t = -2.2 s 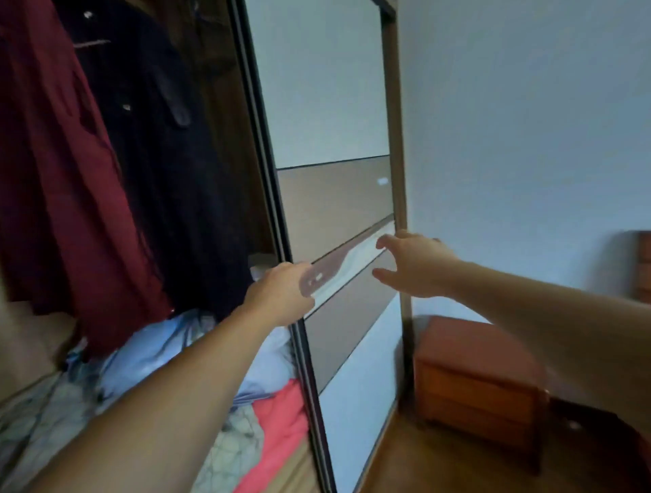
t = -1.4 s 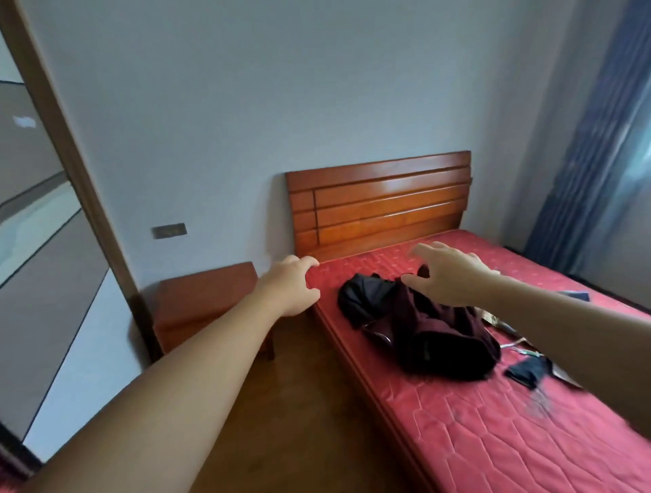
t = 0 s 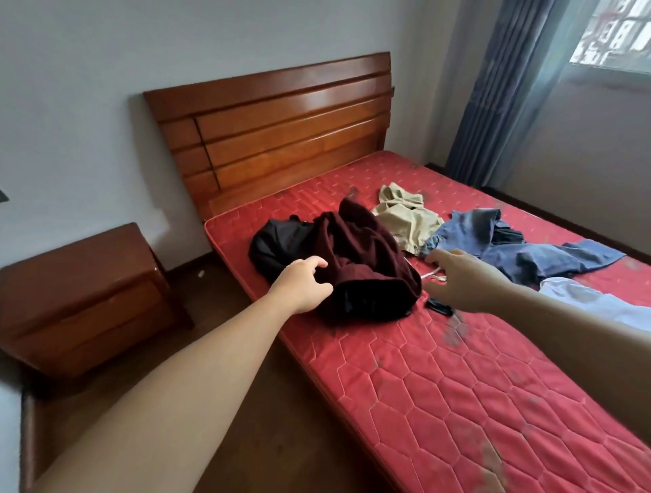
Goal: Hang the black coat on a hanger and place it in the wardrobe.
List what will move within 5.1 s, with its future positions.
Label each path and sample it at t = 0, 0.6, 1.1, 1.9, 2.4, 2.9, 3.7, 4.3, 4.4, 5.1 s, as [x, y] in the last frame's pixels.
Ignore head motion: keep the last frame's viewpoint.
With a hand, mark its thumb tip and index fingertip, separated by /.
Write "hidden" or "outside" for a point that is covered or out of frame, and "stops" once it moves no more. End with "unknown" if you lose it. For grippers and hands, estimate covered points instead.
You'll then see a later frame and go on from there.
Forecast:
dark maroon coat with black fur collar: [362, 264] [362, 264] [352, 261] [362, 247] [391, 188] [407, 196] [400, 198] [450, 199] [451, 204] [395, 196]
left hand: [328, 284]/[326, 263] [346, 229]/[346, 215] [344, 276]/[335, 271] [376, 198]/[373, 202] [378, 132]/[377, 136] [421, 76]/[425, 91] [398, 68]/[388, 93] [397, 103]/[412, 94] [402, 98]/[418, 89] [420, 42]/[452, 30]
right hand: [421, 281]/[429, 265] [386, 238]/[393, 235] [372, 265]/[375, 261] [393, 217]/[389, 219] [418, 65]/[424, 73] [433, 114]/[442, 114] [434, 89]/[431, 109] [499, 50]/[493, 81] [504, 73]/[500, 105] [434, 129]/[463, 94]

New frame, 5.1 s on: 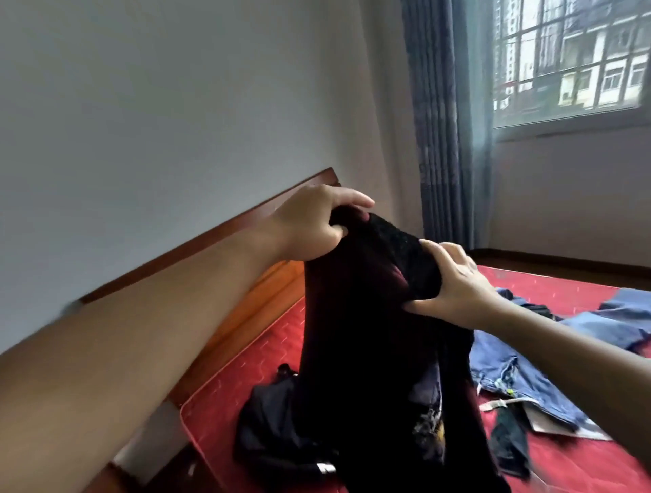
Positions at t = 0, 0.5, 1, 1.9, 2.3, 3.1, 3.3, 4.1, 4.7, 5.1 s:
dark maroon coat with black fur collar: [384, 361] [260, 430] hidden hidden hidden hidden hidden hidden hidden hidden
left hand: [338, 229]/[372, 203] [104, 267]/[142, 242] unknown
right hand: [402, 309]/[418, 245] [249, 317]/[275, 302] outside unknown

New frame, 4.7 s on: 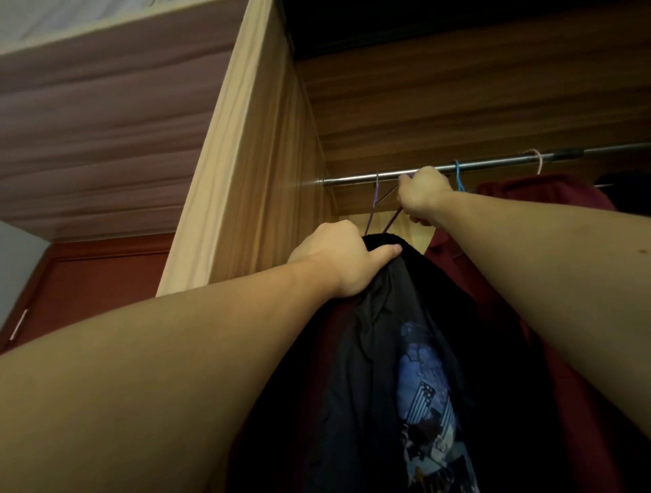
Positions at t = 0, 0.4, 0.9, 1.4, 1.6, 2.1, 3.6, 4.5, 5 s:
dark maroon coat with black fur collar: [392, 381] [394, 381] [394, 396] outside hidden hidden hidden hidden hidden
purple wire hanger: [384, 206] [383, 212] [435, 239] [620, 446] hidden hidden hidden hidden hidden
left hand: [400, 241]/[354, 260] [399, 242]/[353, 257] [404, 252]/[357, 271] [473, 359]/[420, 402] outside unknown
right hand: [404, 173]/[403, 197] [401, 229]/[406, 239] [411, 267]/[409, 270] [436, 365]/[452, 389] outside unknown

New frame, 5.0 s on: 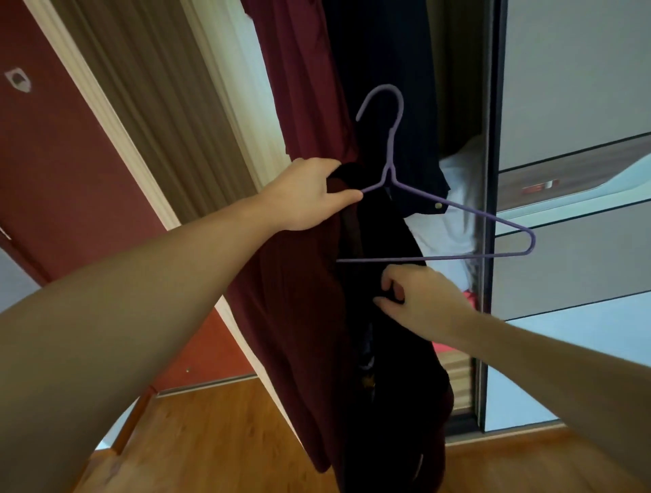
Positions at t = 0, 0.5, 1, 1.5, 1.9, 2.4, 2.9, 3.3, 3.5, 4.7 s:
dark maroon coat with black fur collar: [346, 325] [300, 313] [286, 345] [305, 324] [317, 305] [313, 296] [346, 305] [340, 315] [359, 315] [357, 295]
purple wire hanger: [397, 208] [335, 178] [238, 209] [265, 218] [291, 179] [281, 162] [306, 188] [295, 215] [310, 197] [310, 135]
left hand: [360, 191]/[355, 184] [288, 161]/[284, 155] [192, 208]/[195, 194] [224, 213]/[220, 205] [259, 173]/[246, 168] [236, 157]/[219, 156] [215, 194]/[213, 179] [205, 176]/[215, 149] [222, 215]/[221, 185] [333, 152]/[332, 162]
right hand: [376, 296]/[387, 288] [362, 303]/[371, 280] [370, 219]/[371, 213] [349, 178]/[359, 175] [307, 166]/[296, 147] [300, 165]/[315, 169] [270, 161]/[293, 191] [263, 193]/[276, 220] [273, 162]/[282, 189] [298, 218]/[367, 234]

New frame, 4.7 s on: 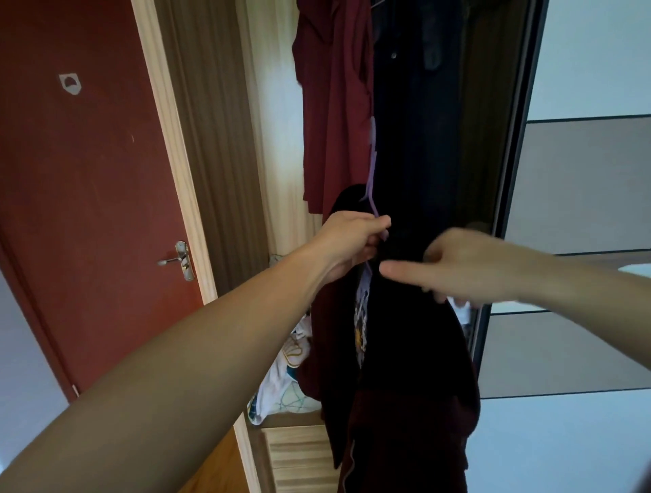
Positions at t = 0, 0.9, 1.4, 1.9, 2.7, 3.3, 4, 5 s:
dark maroon coat with black fur collar: [392, 351] [402, 264] [379, 144] [292, 83] [286, 58] [283, 39] [278, 51] [272, 51]
purple wire hanger: [373, 203] [350, 111] outside outside outside outside outside outside
left hand: [388, 220]/[389, 229] [380, 97]/[389, 111] [473, 65]/[368, 8] [303, 70]/outside [271, 30]/outside [263, 6]/outside [264, 11]/outside [257, 3]/outside
right hand: [375, 275]/[423, 299] [392, 138]/[391, 138] outside outside outside outside outside outside

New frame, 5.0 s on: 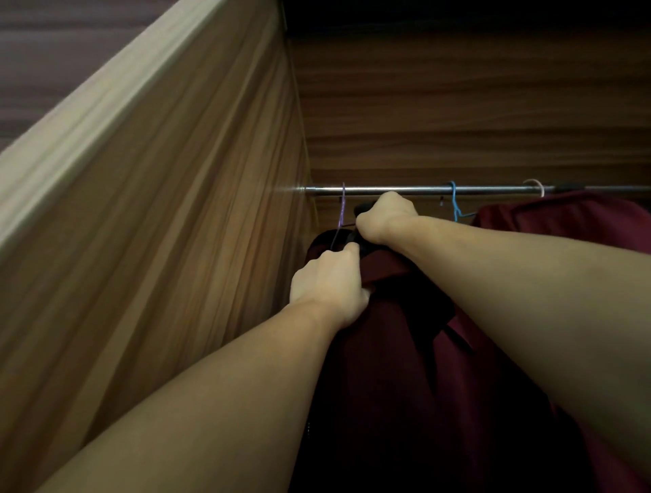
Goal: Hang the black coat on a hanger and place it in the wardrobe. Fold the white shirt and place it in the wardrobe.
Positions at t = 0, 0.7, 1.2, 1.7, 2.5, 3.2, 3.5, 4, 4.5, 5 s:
dark maroon coat with black fur collar: [392, 361] [415, 424] outside outside outside hidden hidden hidden hidden hidden
left hand: [371, 281]/[357, 258] [420, 313]/[374, 269] [387, 340]/[325, 275] outside/[321, 409] unknown
right hand: [363, 218]/[372, 223] [381, 238]/[404, 244] [421, 290]/[442, 269] outside/[579, 401] unknown

